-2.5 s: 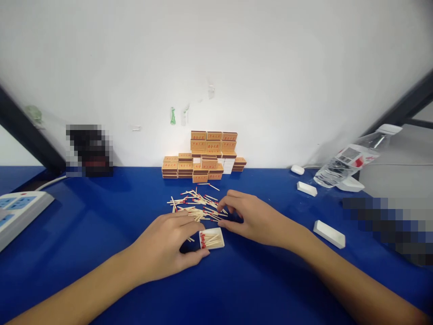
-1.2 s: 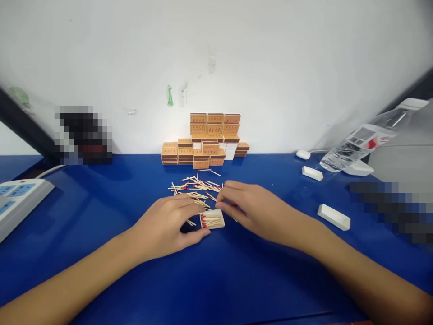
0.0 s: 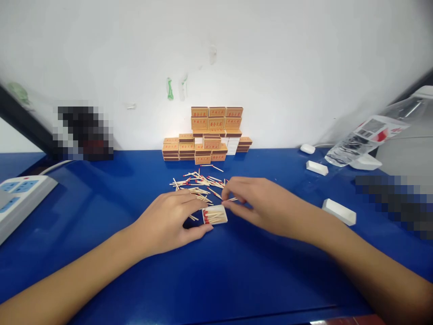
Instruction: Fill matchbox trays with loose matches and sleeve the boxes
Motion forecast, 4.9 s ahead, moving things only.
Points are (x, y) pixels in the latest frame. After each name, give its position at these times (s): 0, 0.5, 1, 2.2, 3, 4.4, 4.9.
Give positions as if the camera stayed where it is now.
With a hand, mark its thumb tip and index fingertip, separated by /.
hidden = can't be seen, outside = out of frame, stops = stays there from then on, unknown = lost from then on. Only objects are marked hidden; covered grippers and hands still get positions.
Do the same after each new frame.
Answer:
red-tipped match: hidden hidden hidden (227, 197) (215, 212) hidden hidden
right hand: (226, 209)/(225, 210) (238, 201)/(244, 205) (229, 198)/(232, 201) (231, 194)/(231, 193) (221, 214)/(219, 217) (237, 181)/(231, 178) (233, 181)/(221, 181)

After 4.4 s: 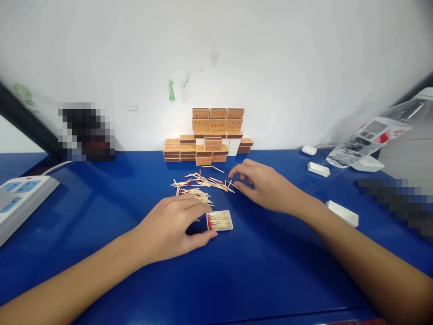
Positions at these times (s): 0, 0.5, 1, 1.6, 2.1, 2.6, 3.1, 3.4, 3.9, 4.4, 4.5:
red-tipped match: hidden hidden (227, 183) (216, 212) hidden hidden hidden hidden hidden hidden hidden
red-tipped match: hidden hidden hidden hidden (227, 191) (234, 186) (217, 213) hidden hidden hidden hidden
right hand: (238, 183)/(232, 179) (233, 182)/(221, 182) (234, 182)/(236, 187) (223, 214)/(220, 217) (235, 185)/(236, 188) (235, 190)/(239, 195) (221, 208)/(226, 214) (233, 186)/(235, 190) (228, 218)/(230, 222) (226, 211)/(227, 211) (225, 211)/(230, 212)

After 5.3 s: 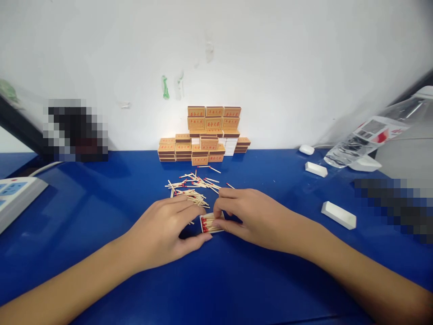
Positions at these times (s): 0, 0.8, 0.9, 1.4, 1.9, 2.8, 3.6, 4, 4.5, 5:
white matchbox tray: (213, 223) (215, 222) (214, 223) (213, 222) (213, 224) (212, 221) (209, 214) (186, 177) (192, 186) (208, 209)
red-tipped match: hidden (231, 191) (228, 191) (217, 219) hidden hidden hidden hidden hidden hidden
red-tipped match: hidden hidden hidden hidden hidden hidden hidden (183, 222) (202, 223) (208, 203)
left hand: (209, 232)/(207, 220) (209, 233)/(208, 217) (208, 233)/(208, 217) (209, 232)/(207, 217) (209, 233)/(207, 217) (209, 231)/(206, 216) (204, 221)/(201, 207) (182, 185)/(176, 175) (188, 195)/(183, 184) (200, 218)/(199, 205)
right hand: (216, 222)/(219, 223) (235, 192)/(239, 191) (235, 192)/(238, 195) (224, 216)/(229, 219) (224, 219)/(226, 224) (231, 191)/(231, 195) (222, 193)/(223, 197) (188, 227)/(192, 224) (211, 219)/(214, 223) (214, 206)/(216, 205)

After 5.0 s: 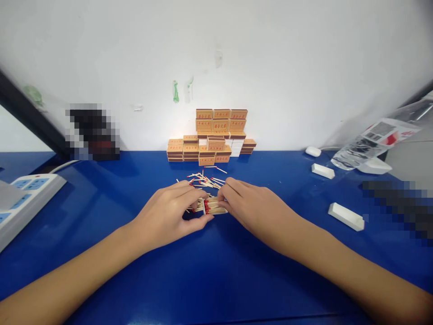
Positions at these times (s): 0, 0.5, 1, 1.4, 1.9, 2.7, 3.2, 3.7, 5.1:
white matchbox tray: (216, 206) (215, 204) (197, 180) (198, 181) (201, 184) (204, 191) (209, 194) (219, 215) (223, 227)
red-tipped match: (175, 223) (174, 222) (174, 221) (192, 225) (193, 223) (208, 211) hidden hidden hidden
left hand: (209, 214)/(208, 201) (208, 212)/(209, 199) (193, 187)/(189, 176) (194, 189)/(189, 179) (196, 191)/(192, 180) (199, 200)/(196, 188) (203, 201)/(201, 189) (212, 222)/(213, 207) (219, 237)/(215, 222)
right hand: (222, 203)/(223, 203) (221, 199)/(219, 201) (178, 257)/(168, 229) (204, 231)/(204, 232) (206, 224)/(209, 227) (219, 205)/(220, 208) (231, 179)/(230, 185) (230, 192)/(232, 196) (227, 186)/(218, 189)

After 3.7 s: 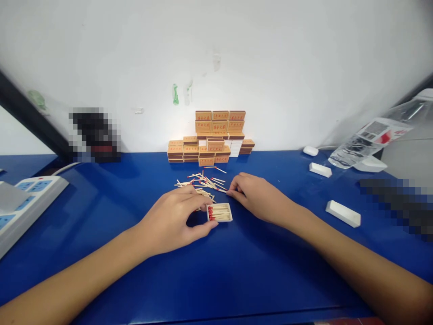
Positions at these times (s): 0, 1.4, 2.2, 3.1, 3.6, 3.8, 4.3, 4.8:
white matchbox tray: (219, 213) (224, 225) (222, 220) stops
red-tipped match: hidden (219, 189) (217, 181) (216, 211) hidden hidden hidden hidden
left hand: (213, 221)/(213, 206) (219, 235)/(216, 221) (217, 229)/(214, 215) (214, 226)/(209, 218) (215, 228)/(211, 216) (215, 227)/(207, 219) (215, 228)/(202, 225) (215, 227)/(204, 223)
right hand: (230, 192)/(232, 195) (227, 185)/(218, 189) (221, 182)/(223, 183) (222, 209)/(223, 213) (224, 211)/(229, 214) (222, 212)/(223, 213) (217, 220)/(221, 222) (218, 221)/(223, 224)

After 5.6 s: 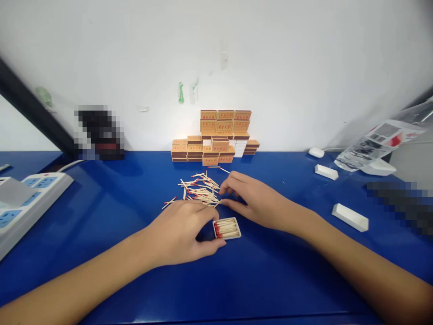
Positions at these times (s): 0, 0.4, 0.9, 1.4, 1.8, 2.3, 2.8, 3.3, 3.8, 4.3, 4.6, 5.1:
white matchbox tray: (227, 228) (224, 221) (237, 254) (237, 257) (233, 242) (226, 226) (225, 225) (224, 223) (222, 217) (223, 216) (222, 216) (220, 214)
red-tipped match: (218, 204) (224, 197) hidden hidden hidden hidden hidden hidden hidden hidden hidden hidden
red-tipped match: hidden hidden hidden hidden hidden (233, 196) (234, 195) (231, 195) (220, 211) hidden hidden hidden
red-tipped match: hidden hidden hidden hidden hidden hidden hidden hidden hidden hidden (228, 198) (235, 191)
left hand: (220, 241)/(214, 226) (219, 232)/(211, 220) (228, 268)/(222, 249) (226, 275)/(219, 254) (225, 255)/(218, 238) (220, 238)/(213, 222) (219, 236)/(213, 222) (218, 233)/(212, 220) (216, 227)/(209, 215) (216, 226)/(209, 215) (215, 225)/(208, 214) (214, 223)/(209, 211)
right hand: (226, 200)/(224, 197) (231, 199)/(233, 202) (220, 196)/(225, 199) (206, 208)/(207, 207) (228, 199)/(230, 197) (244, 201)/(247, 202) (244, 194)/(248, 198) (238, 192)/(242, 197) (228, 209)/(232, 214) (229, 198)/(230, 199) (232, 197)/(237, 201) (241, 191)/(246, 196)

